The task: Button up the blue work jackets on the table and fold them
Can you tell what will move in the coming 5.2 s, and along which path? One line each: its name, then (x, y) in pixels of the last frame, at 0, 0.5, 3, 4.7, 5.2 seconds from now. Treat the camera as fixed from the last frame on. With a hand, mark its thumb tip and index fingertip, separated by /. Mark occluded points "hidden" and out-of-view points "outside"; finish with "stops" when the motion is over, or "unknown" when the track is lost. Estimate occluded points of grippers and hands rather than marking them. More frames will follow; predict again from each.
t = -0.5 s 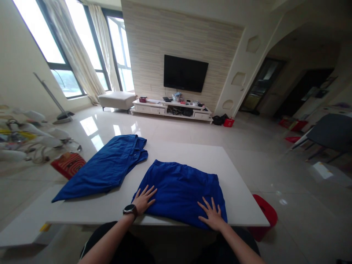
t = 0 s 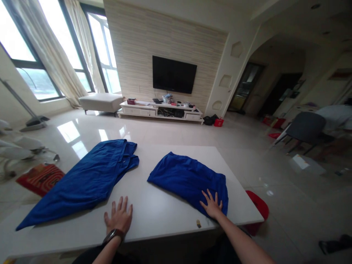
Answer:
folded dark blue work garment: (190, 181) (216, 168) (225, 171) stops
left hand: (128, 207)/(126, 197) (128, 207)/(126, 198) outside/(123, 255) unknown
right hand: (200, 201)/(203, 191) (209, 177)/(217, 177) (218, 210)/(216, 196) unknown

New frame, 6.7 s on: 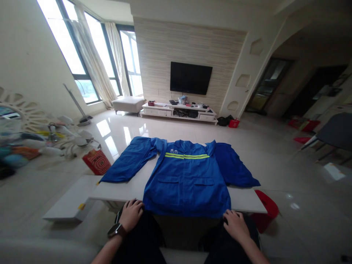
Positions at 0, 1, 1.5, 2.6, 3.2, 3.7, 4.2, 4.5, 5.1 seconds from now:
blue work jacket with reflective stripes: (186, 176) (186, 176) (185, 175) (184, 163) stops
left hand: (142, 208)/(145, 206) (151, 173)/(151, 168) (153, 160)/(153, 159) (185, 175)/(182, 187) (188, 170)/(187, 175) (187, 173)/(185, 176) (187, 171)/(186, 176) (190, 173)/(186, 177) (189, 174)/(187, 177)
right hand: (227, 223)/(224, 219) (194, 215)/(192, 200) (191, 210)/(190, 197) (185, 174)/(187, 178) (187, 170)/(190, 173) stops

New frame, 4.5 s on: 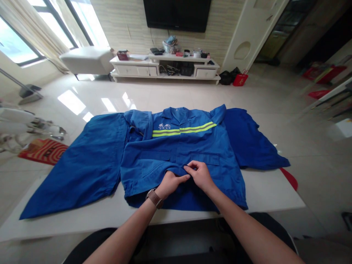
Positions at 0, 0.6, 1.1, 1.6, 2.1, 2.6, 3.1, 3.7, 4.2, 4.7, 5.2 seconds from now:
left hand: (191, 175)/(185, 179) (190, 176)/(186, 177) (186, 169)/(185, 173) (188, 178)/(185, 189) (182, 178)/(182, 185) (184, 177)/(180, 177) (186, 184)/(180, 181) (184, 177)/(184, 178) (186, 176)/(181, 171) (182, 177)/(184, 174) (182, 180)/(185, 175)
right hand: (184, 166)/(186, 171) (184, 165)/(188, 170) (186, 163)/(190, 169) (196, 157)/(200, 163) (199, 157)/(203, 162) (183, 173)/(186, 178) (190, 175)/(188, 170) (184, 181)/(186, 178) (187, 173)/(187, 176) (185, 176)/(185, 176) (189, 170)/(186, 171)

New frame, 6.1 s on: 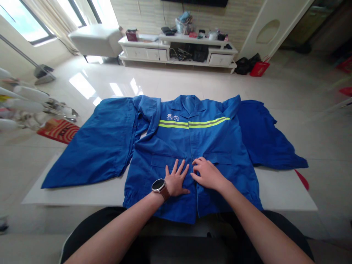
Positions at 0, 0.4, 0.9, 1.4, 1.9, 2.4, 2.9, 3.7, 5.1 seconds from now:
blue work jacket with reflective stripes: (190, 149) (190, 152) (190, 158) (188, 161) stops
left hand: (189, 193)/(190, 165) (189, 202)/(189, 174) (185, 194)/(188, 180) (177, 193)/(184, 173) (185, 172)/(181, 170) (189, 176)/(186, 171) (188, 167)/(192, 165) (188, 167)/(190, 169) (181, 187)/(181, 163)
right hand: (192, 173)/(194, 175) (200, 172)/(199, 175) (199, 184)/(198, 185) (199, 188)/(196, 190) (188, 181)/(194, 177) (196, 173)/(193, 174) (194, 167)/(197, 168) (195, 164)/(193, 164) (202, 168)/(204, 164)

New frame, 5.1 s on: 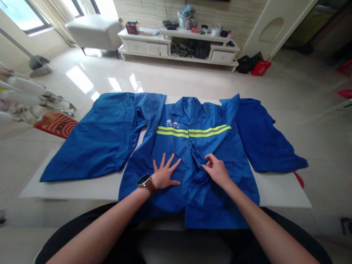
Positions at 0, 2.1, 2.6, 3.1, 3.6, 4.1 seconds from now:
blue work jacket with reflective stripes: (190, 159) (186, 162) (185, 164) stops
left hand: (180, 183)/(181, 159) (148, 148)/(139, 139) (180, 164)/(181, 165) (193, 154)/(191, 161) (191, 155)/(190, 162) (189, 158)/(189, 155)
right hand: (201, 165)/(203, 161) (245, 155)/(246, 149) (194, 169)/(189, 161) (199, 163)/(195, 162) (192, 160)/(192, 158) (192, 154)/(195, 158)

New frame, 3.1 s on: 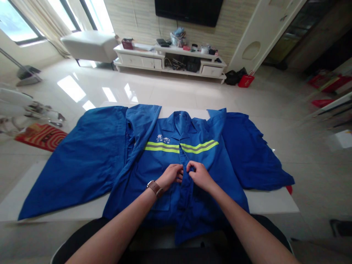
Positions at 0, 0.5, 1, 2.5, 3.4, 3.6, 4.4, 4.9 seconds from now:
left hand: (186, 165)/(184, 171) (184, 165)/(182, 172) (182, 168)/(182, 165) (171, 176)/(173, 177) (178, 166)/(176, 167) (180, 167)/(178, 169) (181, 169)/(180, 170) (182, 170)/(183, 172)
right hand: (191, 173)/(188, 172) (185, 170)/(184, 168) (184, 165)/(188, 168) (187, 162)/(187, 169) (183, 168)/(183, 170) (186, 167)/(182, 167) (189, 163)/(185, 163) (183, 164)/(183, 161)

